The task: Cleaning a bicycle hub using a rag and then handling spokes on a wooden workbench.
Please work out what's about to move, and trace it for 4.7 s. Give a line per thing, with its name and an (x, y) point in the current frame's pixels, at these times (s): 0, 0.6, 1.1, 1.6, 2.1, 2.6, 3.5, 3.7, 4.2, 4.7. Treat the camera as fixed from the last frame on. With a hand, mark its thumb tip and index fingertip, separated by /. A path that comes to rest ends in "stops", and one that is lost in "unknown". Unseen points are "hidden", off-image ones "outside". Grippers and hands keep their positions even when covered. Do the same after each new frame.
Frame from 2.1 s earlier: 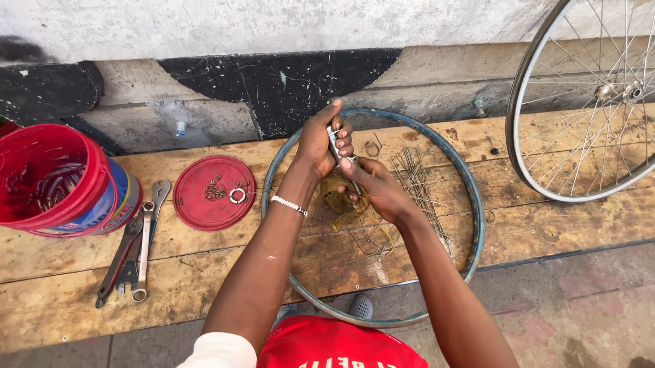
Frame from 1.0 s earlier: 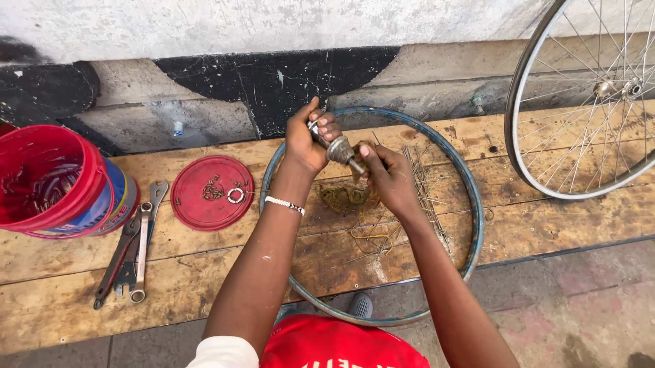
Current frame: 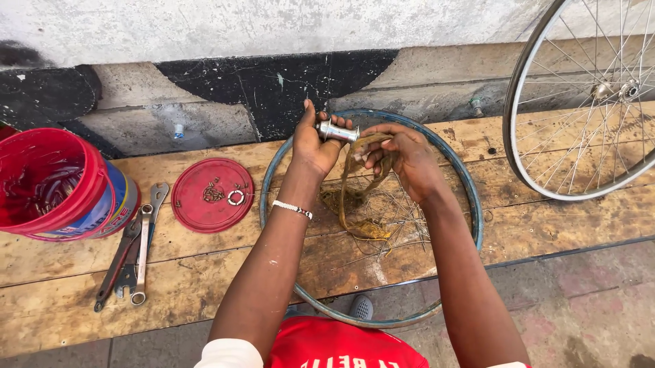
silver bicycle hub: (339, 133) (338, 136) (339, 150) (345, 153) (356, 164) (359, 163) (351, 173) (353, 176) (350, 167) (348, 163)
dirty yellow-brown rag: (358, 189) (355, 194) (354, 198) (356, 195) (365, 193) (364, 174) (344, 191) (338, 196) (355, 191) (343, 198)
left hand: (307, 100)/(323, 118) (307, 102)/(324, 119) (363, 154)/(338, 150) (358, 171)/(349, 153) (368, 168)/(357, 166) (375, 178)/(362, 165) (360, 170)/(357, 157) (360, 172)/(355, 159) (346, 146)/(345, 151) (343, 129)/(342, 145)
right hand: (384, 146)/(364, 133) (361, 132)/(371, 135) (367, 141)/(358, 144) (375, 138)/(367, 144) (379, 128)/(373, 133) (387, 145)/(378, 143) (363, 149)/(360, 158) (364, 157)/(363, 155) (364, 165)/(363, 166) (359, 150)/(355, 152)

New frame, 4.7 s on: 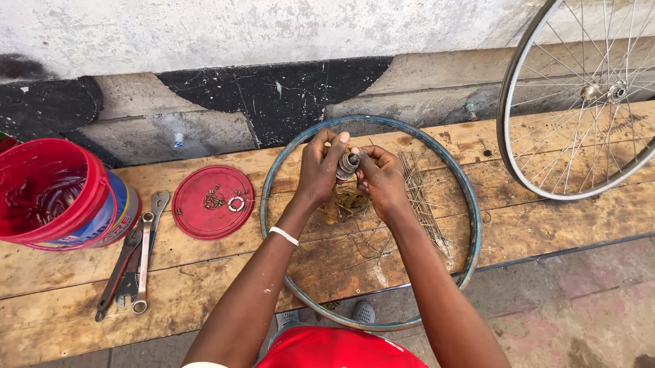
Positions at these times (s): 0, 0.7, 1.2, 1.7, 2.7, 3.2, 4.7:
silver bicycle hub: (347, 167) (348, 160) (355, 153) (344, 151) (356, 161) (360, 178) (360, 168)
dirty yellow-brown rag: (343, 201) (345, 199) (350, 200) (340, 206) (364, 205) (374, 190) (359, 196)
left hand: (341, 134)/(341, 149) (332, 129)/(338, 142) (338, 128)/(349, 142) (328, 129)/(337, 143) (358, 146)/(366, 145) (376, 178)/(372, 167) (352, 154)/(359, 166)
right hand: (358, 154)/(354, 156) (361, 166)/(357, 167) (368, 160)/(365, 162) (351, 181)/(343, 183) (384, 168)/(384, 167) (381, 145)/(379, 123) (373, 175)/(370, 168)

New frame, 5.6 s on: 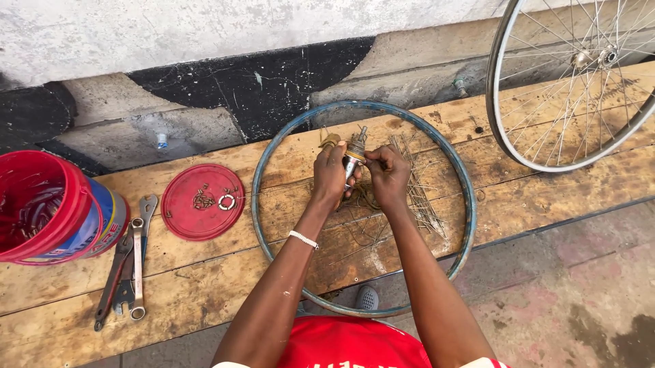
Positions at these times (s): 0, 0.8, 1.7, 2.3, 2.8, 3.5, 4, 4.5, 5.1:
silver bicycle hub: (353, 159) (358, 173) (340, 142) (339, 154) (342, 150) (344, 156) (341, 157) (343, 163) (337, 170)
dirty yellow-brown rag: (358, 184) (358, 193) (337, 186) (347, 188) (342, 181) (345, 183) (344, 185) (350, 190) (349, 189)
left hand: (343, 144)/(354, 160) (361, 154)/(355, 173) (329, 131)/(332, 120) (331, 132)/(337, 126) (331, 135)/(336, 137) (331, 139)/(329, 144) (333, 140)/(337, 144) (338, 141)/(345, 151) (336, 149)/(338, 155)
right hand: (365, 158)/(367, 157) (352, 141)/(350, 144) (353, 146)/(350, 150) (357, 152)/(362, 162) (347, 150)/(344, 142) (350, 152)/(349, 148) (356, 154)/(355, 155) (367, 160)/(368, 164) (368, 148)/(358, 154)

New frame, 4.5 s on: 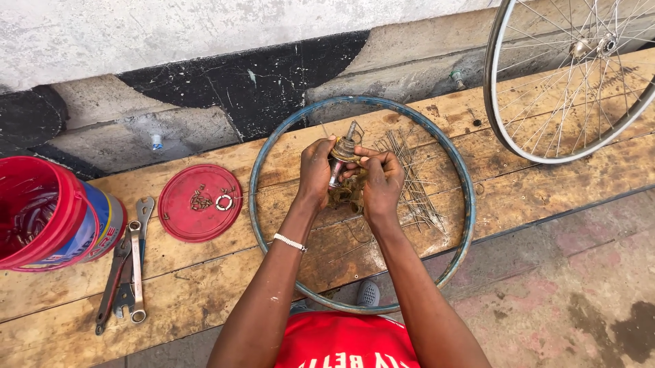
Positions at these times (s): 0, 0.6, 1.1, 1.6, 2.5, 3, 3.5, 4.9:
silver bicycle hub: (340, 162) (334, 168) (337, 172) (346, 167) (333, 159) (330, 152) (329, 159) (322, 157)
left hand: (334, 139)/(341, 149) (332, 148)/(334, 154) (333, 148)/(338, 160) (338, 150)/(343, 155) (326, 134)/(341, 139) (322, 129)/(339, 137) (320, 134)/(337, 141) (307, 123)/(337, 134)
right hand: (364, 158)/(364, 163) (364, 147)/(355, 153) (331, 150)/(334, 147) (347, 145)/(346, 143) (336, 147)/(341, 145) (348, 141)/(343, 140) (346, 145)/(340, 149) (352, 132)/(349, 132)

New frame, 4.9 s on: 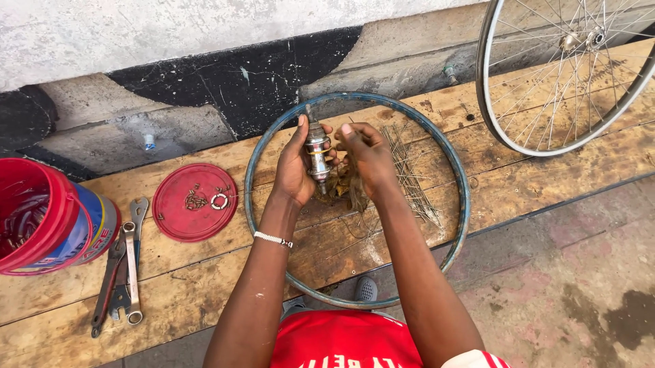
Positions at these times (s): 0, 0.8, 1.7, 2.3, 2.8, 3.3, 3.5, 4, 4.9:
silver bicycle hub: (317, 153) (314, 136) (312, 142) (317, 147) (279, 157) (290, 164) (300, 187) (297, 186) hidden
dirty yellow-brown rag: (345, 184) (337, 187) (340, 202) (340, 202) (344, 192) (365, 210) (326, 197) (322, 202) (415, 217)
left hand: (302, 120)/(332, 131) (314, 124)/(313, 114) (288, 121)/(307, 117) (313, 131)/(314, 122) (288, 158)/(269, 142) (302, 169)/(287, 165) (280, 178)/(275, 175) (300, 183)/(285, 171) (291, 204)/(275, 183)
right hand: (347, 128)/(344, 128) (353, 143)/(354, 140) (376, 171)/(379, 172) (349, 173)/(349, 167) (358, 169)/(352, 169) (357, 180)/(358, 189) (310, 187)/(305, 176) (312, 182)/(307, 181) (418, 187)/(421, 192)

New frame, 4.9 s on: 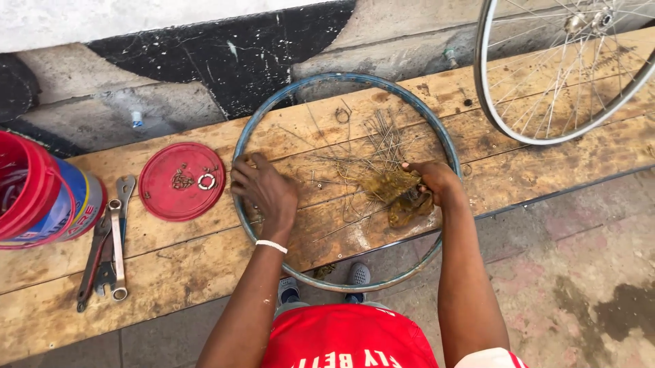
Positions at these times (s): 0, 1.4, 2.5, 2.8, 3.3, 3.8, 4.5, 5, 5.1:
dirty yellow-brown rag: (400, 196) (455, 180) (455, 180) (455, 180) (455, 180) (432, 183) (384, 154) (382, 132) (384, 132)
small bunch of wire spokes: hidden (384, 135) (397, 128) (392, 132) (368, 132) (351, 139) (357, 145) (351, 148) (350, 150)
left hand: (274, 180)/(258, 159) (380, 140)/(380, 139) (388, 135)/(396, 133) (386, 120)/(388, 115) (374, 138)/(370, 130) (356, 144)/(357, 135) (361, 155)/(360, 151) (357, 161)/(355, 155) (354, 164)/(353, 158)
right hand: (406, 167)/(410, 172) (395, 130)/(397, 126) (417, 122)/(409, 122) (409, 133)/(406, 134) (381, 153)/(387, 146) (440, 162)/(445, 159) (377, 125)/(381, 133) (393, 101)/(394, 101) (400, 102)/(400, 102)

